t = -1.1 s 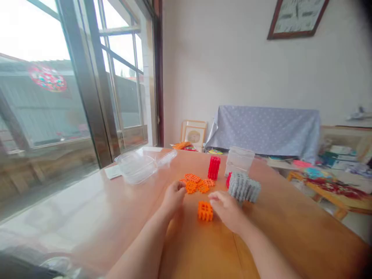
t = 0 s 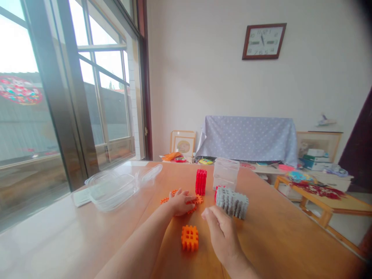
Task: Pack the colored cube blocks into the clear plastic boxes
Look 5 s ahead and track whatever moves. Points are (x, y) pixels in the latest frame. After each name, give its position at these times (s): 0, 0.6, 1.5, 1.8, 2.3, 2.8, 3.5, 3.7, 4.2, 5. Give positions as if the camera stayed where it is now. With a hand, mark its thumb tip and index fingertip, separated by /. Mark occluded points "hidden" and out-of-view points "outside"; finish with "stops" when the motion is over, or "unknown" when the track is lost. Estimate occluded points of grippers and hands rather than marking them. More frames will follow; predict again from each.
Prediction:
stack of orange waffle blocks: (189, 238) (189, 238) (189, 238) (189, 238) (189, 238) (189, 238) (189, 238) (189, 238) (189, 238) (188, 229)
light orange waffle block: hidden hidden (170, 213) (173, 211) (187, 225) (190, 228) (189, 234) (189, 234) (189, 230) (188, 223)
left hand: (195, 206)/(197, 199) (171, 224)/(172, 215) (167, 216)/(170, 207) (171, 208)/(175, 203) (183, 220)/(184, 211) (176, 218)/(178, 213) (179, 232)/(181, 224) (180, 235)/(181, 227) (182, 232)/(183, 230) (184, 235)/(182, 222)
right hand: (208, 211)/(207, 224) (206, 213)/(204, 223) (206, 213)/(203, 222) (201, 216)/(198, 215) (192, 235)/(186, 214) (196, 236)/(192, 221) (199, 235)/(196, 228) (207, 232)/(204, 228) (201, 233)/(200, 221) (195, 229)/(196, 225)

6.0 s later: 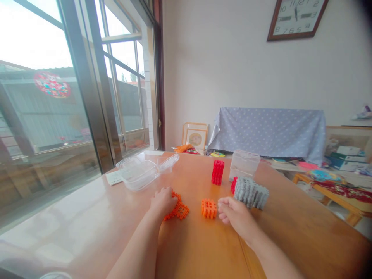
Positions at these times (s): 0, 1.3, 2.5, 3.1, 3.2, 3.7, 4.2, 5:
light orange waffle block: hidden hidden (198, 189) (210, 197) (210, 197) (207, 202) (207, 206) (208, 202)
left hand: (173, 198)/(173, 194) (176, 183)/(176, 188) (199, 192)/(194, 189) (207, 197)/(205, 198) (209, 201)/(206, 200) (204, 198)/(206, 196) (205, 200)/(207, 197) (202, 204)/(201, 200)
right hand: (220, 203)/(218, 205) (222, 200)/(221, 202) (219, 201)/(215, 200) (219, 200)/(218, 209) (218, 200)/(217, 209) (216, 208)/(213, 204) (215, 215)/(211, 201) (216, 209)/(214, 199)

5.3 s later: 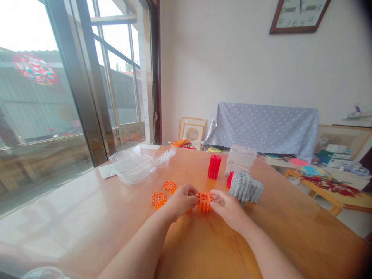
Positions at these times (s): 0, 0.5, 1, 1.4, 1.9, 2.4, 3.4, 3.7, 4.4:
orange waffle block: (188, 209) (185, 205) (184, 190) (198, 184) (207, 193) (207, 193) (205, 196) stops
light orange waffle block: (169, 185) (169, 185) (169, 185) (169, 185) (169, 185) (169, 185) (169, 185) (171, 185) (179, 188)
orange waffle block: hidden hidden hidden hidden hidden hidden hidden (176, 193) (189, 198)
left hand: (197, 203)/(198, 196) (185, 205)/(186, 197) (183, 191)/(184, 194) (196, 188)/(192, 185) (205, 196)/(201, 192) (203, 193)/(199, 193) (191, 195)/(193, 192) (165, 183)/(167, 182) (177, 193)/(179, 184)
right hand: (212, 203)/(210, 193) (217, 198)/(214, 190) (217, 197)/(213, 193) (216, 196)/(212, 190) (218, 191)/(212, 191) (212, 202)/(209, 187) (212, 202)/(208, 191) (214, 199)/(209, 191) (217, 196)/(212, 190)

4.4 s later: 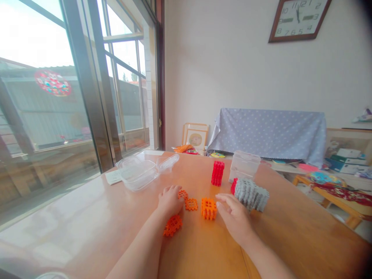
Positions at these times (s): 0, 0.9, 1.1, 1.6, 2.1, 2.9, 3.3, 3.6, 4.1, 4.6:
light orange waffle block: (183, 195) (200, 194) (206, 199) (206, 200) (207, 199) (209, 202) (209, 202) (209, 202) hidden hidden
orange waffle block: (191, 205) (191, 205) (191, 205) (191, 205) (191, 205) (191, 205) (192, 204) (190, 190) (207, 209) (208, 200)
left hand: (180, 200)/(182, 190) (197, 187)/(196, 198) (202, 191)/(202, 201) (199, 188)/(204, 200) (198, 196)/(201, 196) (187, 196)/(189, 192) (188, 210)/(190, 205) (187, 190)/(187, 197) (207, 198)/(207, 205) (205, 196)/(202, 195)

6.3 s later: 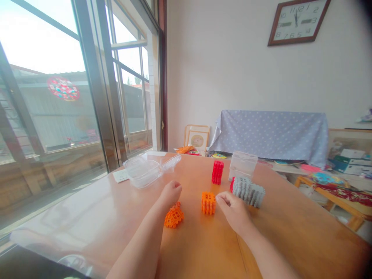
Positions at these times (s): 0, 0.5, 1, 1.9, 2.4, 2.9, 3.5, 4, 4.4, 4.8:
orange waffle block: (174, 215) hidden hidden (205, 196) (211, 190) (209, 191) (208, 194) (208, 194) (208, 194) hidden
light orange waffle block: hidden hidden (187, 205) (187, 205) (187, 205) (187, 205) (187, 205) (188, 201) (195, 186) (206, 189)
left hand: (182, 189)/(182, 188) (190, 220)/(186, 203) (187, 182)/(187, 186) (203, 180)/(214, 189) (208, 188)/(206, 188) (204, 186)/(204, 185) (192, 189)/(191, 186) (188, 208)/(188, 199) (193, 182)/(196, 184) (202, 187)/(203, 186)
right hand: (218, 197)/(217, 202) (220, 197)/(218, 202) (219, 196)/(218, 202) (216, 195)/(212, 200) (223, 192)/(220, 191) (217, 197)/(215, 199) (217, 199)/(216, 198) (219, 196)/(217, 200) (220, 194)/(218, 196) (215, 199)/(213, 199)

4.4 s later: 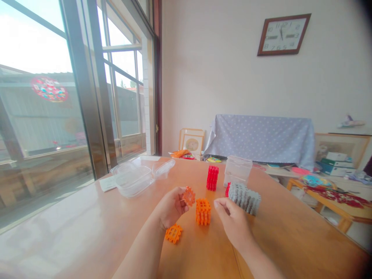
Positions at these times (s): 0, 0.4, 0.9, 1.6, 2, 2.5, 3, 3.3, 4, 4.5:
light orange waffle block: (189, 196) (201, 199) (203, 205) (202, 204) (203, 201) (204, 204) stops
orange waffle block: (173, 233) (173, 233) (173, 233) (173, 233) (173, 233) (173, 233) (173, 233) (173, 233) (174, 243) (183, 236)
left hand: (187, 191)/(190, 192) (196, 196)/(198, 195) (201, 200)/(201, 197) (199, 196)/(196, 195) (195, 207)/(195, 201) (200, 215)/(199, 202) (200, 215)/(199, 202) (194, 208)/(194, 198) (183, 191)/(181, 191) (186, 192)/(184, 193)
right hand: (216, 203)/(213, 206) (211, 209)/(209, 209) (213, 206)/(211, 210) (212, 211)/(211, 213) (213, 208)/(213, 210) (215, 210)/(212, 210) (215, 211)/(212, 214) (216, 208)/(214, 213) (179, 255)/(177, 252) (194, 236)/(180, 227)

